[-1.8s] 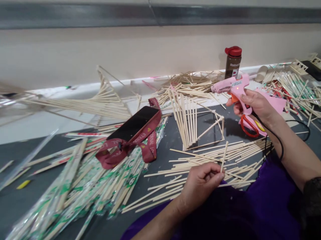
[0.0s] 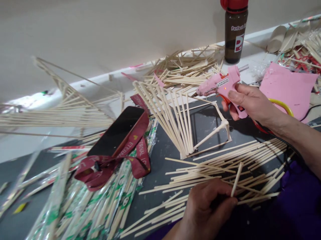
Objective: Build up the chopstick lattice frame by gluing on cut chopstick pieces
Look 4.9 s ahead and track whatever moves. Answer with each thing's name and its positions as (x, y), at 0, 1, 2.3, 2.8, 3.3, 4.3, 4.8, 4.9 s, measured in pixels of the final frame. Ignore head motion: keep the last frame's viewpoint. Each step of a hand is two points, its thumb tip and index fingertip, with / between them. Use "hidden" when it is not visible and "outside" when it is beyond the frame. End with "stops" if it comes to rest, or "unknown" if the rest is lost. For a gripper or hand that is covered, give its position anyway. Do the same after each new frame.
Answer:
pink hot glue gun: (227, 85) (226, 85) (231, 79) (250, 51) (253, 85) (244, 94) (255, 120) (253, 123)
short cut chopstick piece: (236, 181) (237, 181) (238, 180) (228, 168) (192, 180) (194, 178) (155, 155) (151, 156)
left hand: (233, 198)/(233, 201) (234, 197)/(234, 200) (234, 198)/(233, 200) (232, 193)/(231, 193) (195, 185)/(203, 173) (195, 185)/(207, 171) (172, 170)/(178, 160) (169, 167)/(173, 158)
right hand: (224, 91)/(227, 104) (223, 93)/(227, 103) (232, 86)/(227, 94) (262, 76)/(263, 103) (269, 122)/(253, 136) (253, 121)/(254, 136) (264, 150)/(263, 151) unknown

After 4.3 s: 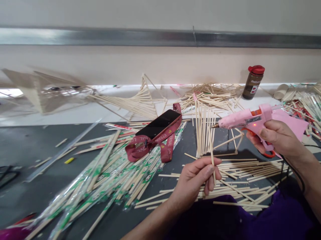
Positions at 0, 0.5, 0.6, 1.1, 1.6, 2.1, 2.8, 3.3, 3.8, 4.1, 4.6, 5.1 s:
pink hot glue gun: (253, 121) (259, 133) (258, 134) (252, 139) (250, 139) (248, 142) (304, 103) (295, 121) (301, 125) (290, 119) stops
short cut chopstick piece: (213, 165) (195, 143) (193, 142) (183, 139) (183, 138) (182, 138) (186, 137) (193, 140) (202, 147) (207, 142) (221, 121) (227, 111)
left hand: (215, 166)/(220, 165) (204, 153)/(205, 151) (202, 151)/(202, 149) (193, 144)/(193, 141) (193, 145)/(193, 141) (192, 144)/(191, 141) (199, 146)/(196, 141) (207, 147)/(203, 146) (212, 162)/(210, 154) (214, 153)/(213, 146) (228, 131)/(223, 130) (205, 117)/(204, 116)
right hand: (256, 132)/(255, 143) (259, 147)/(259, 151) unknown

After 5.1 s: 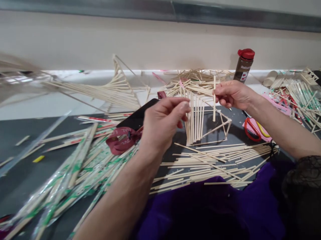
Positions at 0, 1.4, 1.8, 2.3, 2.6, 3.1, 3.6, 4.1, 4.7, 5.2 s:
short cut chopstick piece: (214, 98) (208, 121) stops
left hand: (190, 104)/(189, 103) (193, 118)/(194, 120) (193, 119)/(194, 120) (193, 118)/(195, 121) (193, 118)/(195, 120) (193, 118)/(195, 120) (193, 119)/(195, 121) (193, 119)/(195, 121) (199, 128)/(198, 122) (198, 126)/(198, 124)
right hand: (212, 93)/(215, 96) (207, 112)/(207, 113) stops

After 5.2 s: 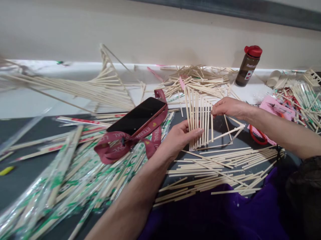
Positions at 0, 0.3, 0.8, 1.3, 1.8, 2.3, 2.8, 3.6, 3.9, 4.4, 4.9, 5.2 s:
left hand: (205, 130)/(203, 126) (196, 133)/(193, 130) (212, 141)/(211, 142) (212, 142)/(210, 145) (212, 142)/(210, 146) (212, 142)/(210, 144) (214, 141)/(211, 144) (212, 139)/(210, 140) stops
right hand: (212, 114)/(213, 117) (212, 115)/(213, 117) (212, 115)/(214, 117) (212, 115)/(214, 118) (213, 113)/(215, 116) (221, 101)/(222, 105) (242, 149)/(245, 156) (214, 136)/(216, 144) (214, 137)/(215, 147) stops

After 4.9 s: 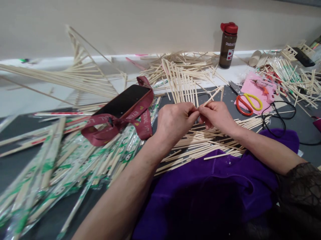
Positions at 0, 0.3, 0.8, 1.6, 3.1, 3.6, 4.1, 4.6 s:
pink hot glue gun: (264, 87) (264, 87) (264, 87) (264, 87) hidden (275, 83) (243, 113) (241, 117)
left hand: (197, 111)/(196, 116) (197, 113)/(197, 114) (193, 112)/(195, 112) (183, 103)/(185, 100) (193, 107)/(193, 106) (193, 106)/(193, 106) (194, 107)/(194, 107) (180, 101)/(182, 102)
right hand: (198, 108)/(200, 118) (198, 106)/(201, 117) (199, 106)/(202, 118) (205, 108)/(206, 117) unknown

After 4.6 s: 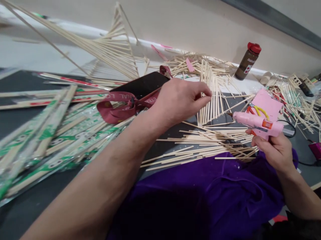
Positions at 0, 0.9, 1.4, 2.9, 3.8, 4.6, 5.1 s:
pink hot glue gun: (261, 125) (257, 126) (257, 126) (248, 131) (254, 129) (253, 126) (254, 126)
short cut chopstick piece: (222, 103) (228, 107) stops
left hand: (209, 99)/(211, 100) (218, 106)/(225, 111) (218, 107)/(225, 112) (223, 105)/(226, 109) (219, 104)/(225, 108) (221, 104)/(225, 109) (222, 104)/(226, 109)
right hand: (255, 139)/(249, 135) (252, 140)/(247, 137) (252, 139)/(247, 139) (245, 142)/(246, 126) (250, 141)/(246, 136) (247, 138)/(244, 133) (247, 139)/(244, 132)

